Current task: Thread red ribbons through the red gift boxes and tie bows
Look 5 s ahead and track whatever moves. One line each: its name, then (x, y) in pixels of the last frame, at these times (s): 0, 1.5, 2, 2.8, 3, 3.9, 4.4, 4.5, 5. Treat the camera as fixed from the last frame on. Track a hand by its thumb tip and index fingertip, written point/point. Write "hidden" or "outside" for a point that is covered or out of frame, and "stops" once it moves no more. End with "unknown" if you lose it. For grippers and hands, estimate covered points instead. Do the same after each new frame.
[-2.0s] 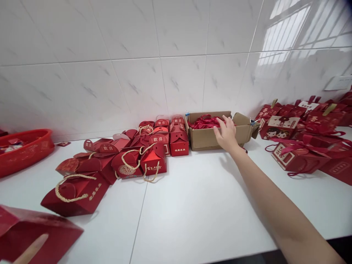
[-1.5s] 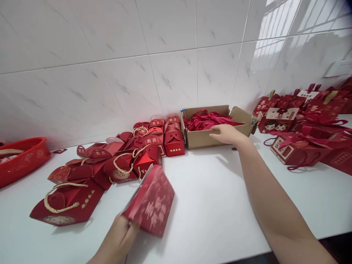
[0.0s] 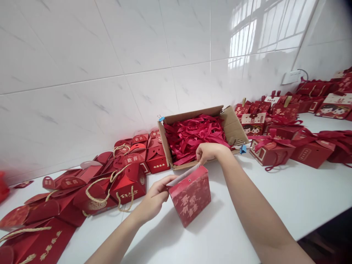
cardboard box of red ribbons: (198, 137) (192, 140) (191, 140) (190, 140) stops
left hand: (172, 194)/(183, 179) (171, 164)/(166, 147) stops
right hand: (201, 167)/(201, 163) (195, 146)/(189, 138) (200, 135)/(192, 130) (190, 147)/(185, 131) (195, 142)/(188, 129) (190, 142)/(189, 145) (193, 146)/(185, 144) (193, 146)/(186, 147) (190, 158)/(187, 151)

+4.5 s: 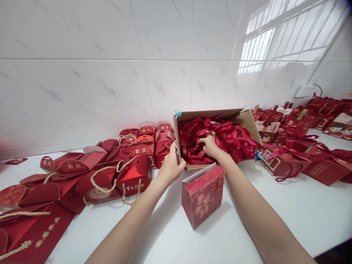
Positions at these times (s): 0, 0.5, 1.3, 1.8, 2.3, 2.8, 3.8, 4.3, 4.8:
short dark red ribbon strap: hidden hidden hidden (207, 141) (206, 128) (201, 156) (192, 157) (201, 170) (244, 179)
left hand: (183, 160)/(179, 141) (183, 160)/(179, 142) (183, 160)/(178, 141) (184, 155)/(182, 145) (179, 148)/(174, 137) (191, 157)/(196, 149) (189, 158)/(185, 154) (199, 179)/(206, 167) (193, 194)/(191, 183)
right hand: (204, 145)/(197, 145) (199, 156)/(197, 149) (196, 150)/(197, 151) (200, 143)/(207, 146) (212, 120)/(209, 121) (197, 153)/(199, 156) (193, 166)/(195, 155) (211, 174)/(210, 172) (246, 177)/(246, 177)

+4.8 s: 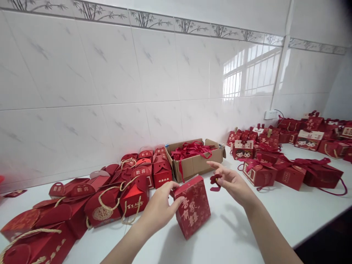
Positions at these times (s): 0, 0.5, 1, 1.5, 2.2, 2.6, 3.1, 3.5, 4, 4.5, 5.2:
red gift box with gold characters and folded top: (193, 208) (188, 210) (188, 211) (188, 214) (189, 217) (190, 216) (190, 217) (190, 216) (190, 207) (191, 212) (189, 216)
short dark red ribbon strap: (215, 181) (196, 191) (194, 194) (192, 197) (194, 200) (193, 200) (193, 200) (192, 200) (196, 211) (193, 213) (193, 215)
left hand: (183, 197)/(182, 191) (175, 191)/(169, 192) (175, 193)/(179, 189) (179, 192)/(181, 195) (180, 199)/(183, 200) (180, 205)/(185, 202) (181, 205)/(185, 201) (182, 207)/(187, 203) (192, 223)/(192, 208) (192, 221)/(190, 211) (188, 216)/(189, 208)
right hand: (216, 180)/(217, 180) (193, 194)/(194, 194) (190, 196)/(190, 197) (188, 197)/(188, 197) (193, 199)/(191, 201) (196, 204)/(194, 205) (197, 202)/(193, 203) (195, 202)/(194, 201) (199, 209)/(198, 210) (197, 210)/(192, 213) (199, 209)/(195, 216)

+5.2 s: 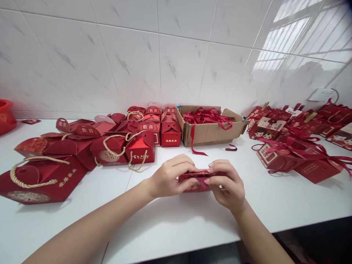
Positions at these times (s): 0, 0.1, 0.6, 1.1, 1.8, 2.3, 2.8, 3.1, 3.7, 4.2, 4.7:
red gift box with gold characters and folded top: (197, 181) (197, 181) (198, 181) (198, 180) (189, 161) stops
short dark red ribbon strap: (203, 182) (203, 182) (204, 182) (211, 178) (226, 122) (202, 115) (191, 122) (196, 123) (194, 123) (201, 118) (205, 126)
left hand: (195, 180)/(200, 174) (195, 180)/(201, 173) (196, 181)/(202, 175) (191, 172)/(199, 168) (201, 116)/(217, 101) (192, 121)/(203, 118) (187, 110)/(190, 112) (190, 111)/(192, 116) (190, 112)/(194, 117) (193, 116)/(197, 122) (193, 119)/(202, 124)
right hand: (211, 178)/(207, 184) (211, 178)/(207, 184) (210, 179)/(207, 185) (215, 175)/(215, 178) (229, 121)/(232, 117) (203, 117)/(206, 109) (195, 114)/(195, 110) (200, 111)/(197, 112) (199, 112)/(196, 117) (210, 113)/(200, 106) (206, 124)/(206, 119)

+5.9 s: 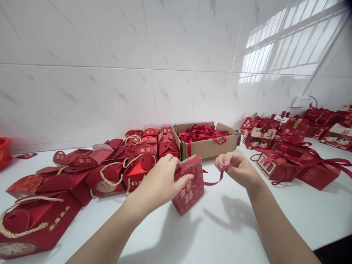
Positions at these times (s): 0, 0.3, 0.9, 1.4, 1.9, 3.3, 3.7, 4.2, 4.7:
short dark red ribbon strap: (217, 180) (210, 176) (201, 172) (198, 172) (197, 176) (184, 167) (190, 173) (185, 173) (190, 179)
left hand: (192, 173)/(181, 174) (187, 172)/(181, 172) (185, 164)/(188, 162) (187, 166)/(189, 170) (190, 170)/(195, 173) (181, 159)/(180, 153) (183, 166)/(194, 165) (181, 167)/(189, 169) (186, 178)/(196, 177)
right hand: (224, 169)/(226, 167) (211, 176)/(212, 177) (198, 175)/(199, 175) (195, 173)/(195, 174) (198, 171)/(199, 167) (197, 186)/(198, 183) (196, 192)/(194, 190) (196, 191)/(197, 188) (196, 190)/(197, 188)

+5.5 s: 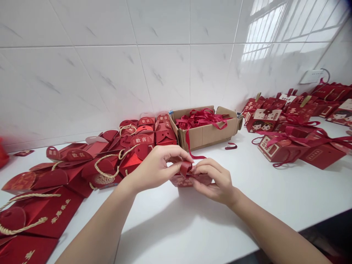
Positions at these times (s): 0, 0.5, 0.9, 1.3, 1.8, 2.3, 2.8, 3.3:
red gift box with gold characters and folded top: (186, 178) (187, 179) (191, 181) (192, 179) (193, 177) (196, 177) (193, 176) (240, 168)
short dark red ribbon strap: (185, 168) (185, 172) (185, 166) (187, 161) (190, 157) (192, 157) (191, 153) (246, 145)
left hand: (180, 165)/(192, 166) (181, 170)/(193, 170) (185, 169)/(189, 164) (187, 163)/(192, 159) (188, 162)/(196, 155) (185, 163)/(191, 156) (188, 159)/(191, 153) (196, 169)/(193, 151)
right hand: (194, 178)/(194, 177) (195, 177)/(194, 174) (196, 170)/(194, 169) (195, 165)/(194, 161) (197, 164)/(198, 164) (197, 163)/(198, 164) (196, 164)/(199, 160) (246, 180)/(253, 167)

